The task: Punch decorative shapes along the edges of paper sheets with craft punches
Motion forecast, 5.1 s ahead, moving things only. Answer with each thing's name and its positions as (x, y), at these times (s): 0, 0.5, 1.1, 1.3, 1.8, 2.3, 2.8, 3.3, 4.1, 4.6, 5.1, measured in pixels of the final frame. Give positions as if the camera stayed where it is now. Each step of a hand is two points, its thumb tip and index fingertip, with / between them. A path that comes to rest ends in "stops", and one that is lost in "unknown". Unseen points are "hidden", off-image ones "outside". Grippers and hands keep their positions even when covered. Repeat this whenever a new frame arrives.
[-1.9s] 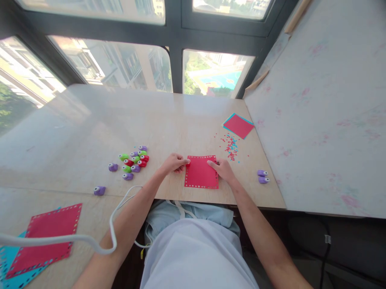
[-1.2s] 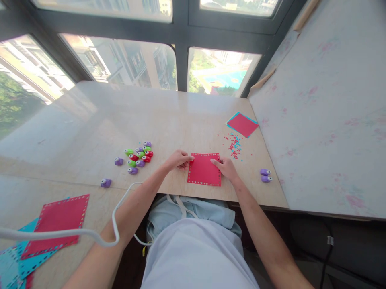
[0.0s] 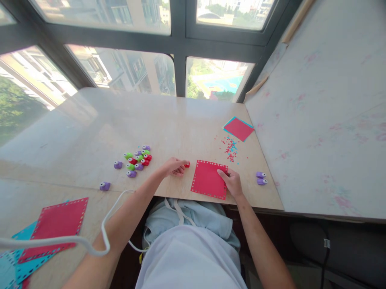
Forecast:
left hand: (191, 161)/(185, 169) (191, 166)/(189, 172) (195, 173)/(193, 167) (196, 174)/(196, 167) (196, 173)/(195, 168) (197, 173)/(195, 171) (196, 173)/(196, 174) (194, 174)/(196, 174) (195, 175)/(193, 177) stops

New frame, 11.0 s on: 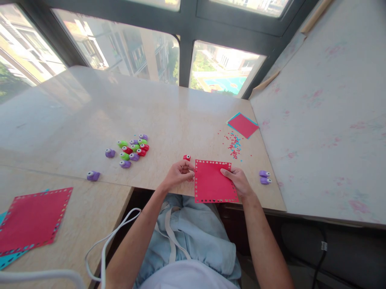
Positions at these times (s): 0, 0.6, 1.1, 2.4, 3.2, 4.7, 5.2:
red paper sheet with punched border: (214, 181) (214, 180) (208, 177) (213, 174) (220, 202) (224, 175) (226, 175)
left hand: (196, 174)/(193, 170) (196, 172)/(192, 169) (195, 170)/(190, 169) (221, 186)/(222, 183) (222, 189)/(220, 186) (207, 159)/(203, 160) (232, 150)/(231, 143)
right hand: (222, 171)/(218, 172) (221, 171)/(218, 172) (228, 167)/(233, 157) (227, 188)/(220, 186) (228, 193)/(221, 193) (222, 190)/(216, 192) (219, 192)/(214, 190)

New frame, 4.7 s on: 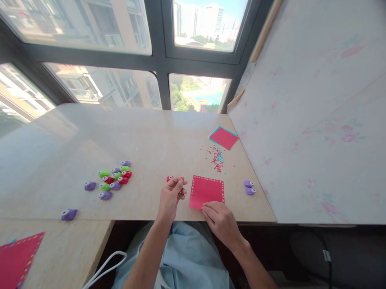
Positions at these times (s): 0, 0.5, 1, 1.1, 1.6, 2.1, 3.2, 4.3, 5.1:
red paper sheet with punched border: (207, 193) (209, 192) (202, 194) (202, 194) (196, 194) (190, 192) (191, 192) (192, 189) (192, 189)
red craft punch: (169, 178) (169, 178) (169, 178) (169, 178) (174, 172) (237, 180) (248, 177) stops
red craft punch: (122, 180) (122, 180) (122, 180) (122, 180) (122, 180) (122, 180) (122, 180) (131, 187) (131, 182)
left hand: (184, 180)/(183, 180) (214, 165)/(213, 157) (172, 177)/(169, 172) (171, 182)/(167, 173) (177, 174)/(176, 171) (237, 182)/(237, 181) (169, 175)/(173, 172) (136, 185)/(131, 183) (129, 187)/(131, 179)
right hand: (206, 210)/(201, 212) (204, 212)/(199, 211) (204, 212)/(199, 212) (205, 208)/(199, 208) (198, 203)/(192, 202) (193, 200)/(187, 199) (192, 198)/(186, 198) (189, 193)/(185, 192) (194, 191)/(190, 187)

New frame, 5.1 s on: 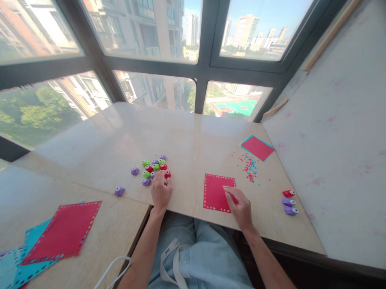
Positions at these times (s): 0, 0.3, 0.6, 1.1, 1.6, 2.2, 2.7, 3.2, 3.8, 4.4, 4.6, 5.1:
red paper sheet with punched border: (219, 193) (219, 193) (219, 193) (219, 191) (219, 192) (217, 192) (218, 193) (218, 191) (219, 193) (205, 196) (201, 196) (191, 196)
left hand: (167, 178)/(169, 170) (182, 188)/(185, 184) (205, 201)/(204, 188) (208, 201)/(204, 188) (199, 194)/(197, 188) (203, 189)/(201, 184) (215, 200)/(209, 188) (231, 219)/(227, 196) (213, 213)/(207, 198) (204, 200)/(204, 198) (200, 199)/(199, 198) (185, 196)/(183, 197)
right hand: (227, 194)/(223, 190) (250, 190)/(249, 186) (244, 194)/(247, 190) (240, 196)/(241, 192) (240, 197)/(241, 193) (239, 196)/(239, 191) (232, 196)/(232, 190) (227, 196)/(225, 188) (228, 195)/(228, 188) (214, 200)/(211, 190) (209, 203)/(204, 194) (207, 206)/(202, 195)

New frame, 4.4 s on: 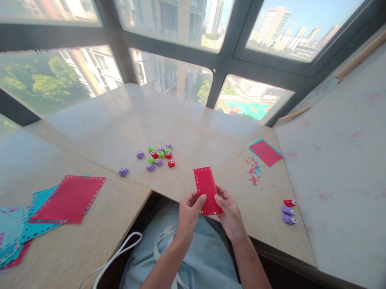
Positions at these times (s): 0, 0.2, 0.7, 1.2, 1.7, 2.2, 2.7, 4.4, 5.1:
red paper sheet with punched border: (207, 190) (203, 190) (192, 188) (210, 198) (213, 193) (215, 191) (190, 161) (86, 197) (86, 197)
left hand: (206, 195)/(206, 193) (202, 193)/(200, 192) (188, 187)/(185, 188) (200, 194)/(199, 195) (203, 199)/(201, 194) (204, 203)/(200, 190) (172, 181)/(169, 182) (134, 195)/(126, 199) (206, 178)/(207, 177)
right hand: (217, 196)/(214, 186) (211, 198)/(207, 189) (209, 201)/(204, 189) (211, 203)/(207, 191) (213, 198)/(215, 187) (214, 197)/(216, 187) (218, 197)/(218, 187) (218, 195)/(215, 192) (262, 158)/(261, 154)

